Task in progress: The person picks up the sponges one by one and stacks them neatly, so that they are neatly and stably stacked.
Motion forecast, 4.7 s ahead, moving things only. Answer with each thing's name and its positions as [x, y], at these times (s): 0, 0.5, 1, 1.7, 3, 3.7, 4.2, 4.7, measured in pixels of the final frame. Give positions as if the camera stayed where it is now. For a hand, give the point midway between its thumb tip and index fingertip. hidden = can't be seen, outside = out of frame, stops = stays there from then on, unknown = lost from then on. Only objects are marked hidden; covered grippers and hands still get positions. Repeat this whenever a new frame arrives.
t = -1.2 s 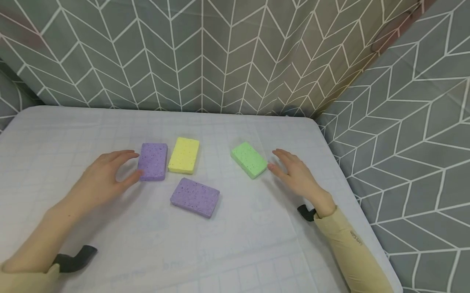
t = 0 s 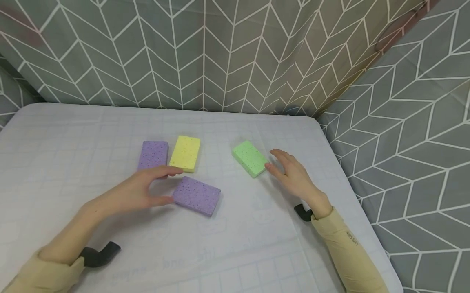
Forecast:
purple sponge: [196, 196] [196, 196] [196, 196] [200, 182] [210, 188] stops
left hand: [174, 188] [179, 192] [179, 193] [181, 183] [192, 192] stops
right hand: [268, 158] [259, 165] [239, 177] [220, 180] [224, 189] stops

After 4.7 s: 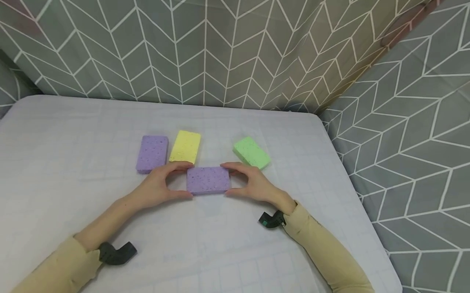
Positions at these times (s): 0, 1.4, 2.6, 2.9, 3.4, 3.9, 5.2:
green sponge: [251, 153] [251, 153] [251, 153] [251, 152] [251, 152] [250, 150] [234, 157]
right hand: [222, 181] [245, 152] [255, 155] [255, 155] [254, 154] [253, 153] [238, 159]

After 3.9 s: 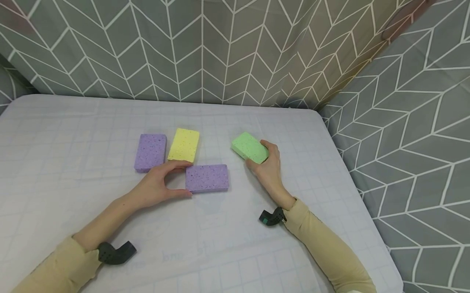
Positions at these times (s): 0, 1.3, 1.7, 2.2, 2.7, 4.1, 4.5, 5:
green sponge: [250, 148] [233, 155] [227, 161] [219, 165] [212, 169] [207, 174] stops
right hand: [252, 151] [237, 158] [230, 163] [224, 168] [216, 171] [210, 175] stops

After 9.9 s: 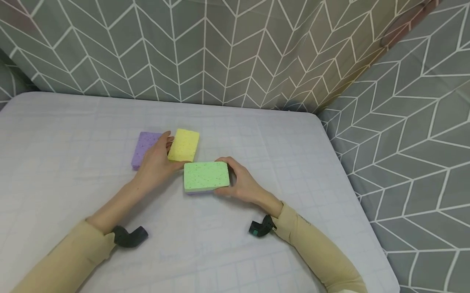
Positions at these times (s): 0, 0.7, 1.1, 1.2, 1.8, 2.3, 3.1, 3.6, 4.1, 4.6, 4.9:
yellow sponge: [184, 146] [184, 145] [184, 145] [184, 146] [184, 146] [181, 142] [189, 145] [198, 155] [203, 162] [205, 167] [205, 169]
left hand: [174, 147] [173, 145] [177, 148] [177, 150] [177, 152] [175, 146] [177, 145] [183, 154] [187, 160] [189, 166] [190, 167]

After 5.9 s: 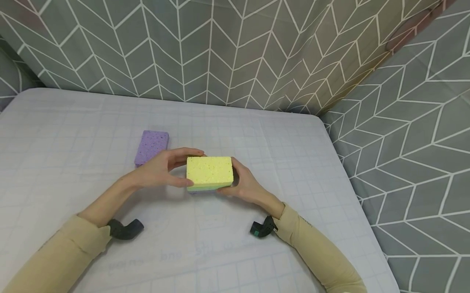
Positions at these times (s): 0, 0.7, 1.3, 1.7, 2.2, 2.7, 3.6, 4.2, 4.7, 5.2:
left hand: [195, 169] [195, 171] [195, 171] [195, 172] [195, 172] [195, 173] [168, 136] [145, 138] [145, 148] [148, 152]

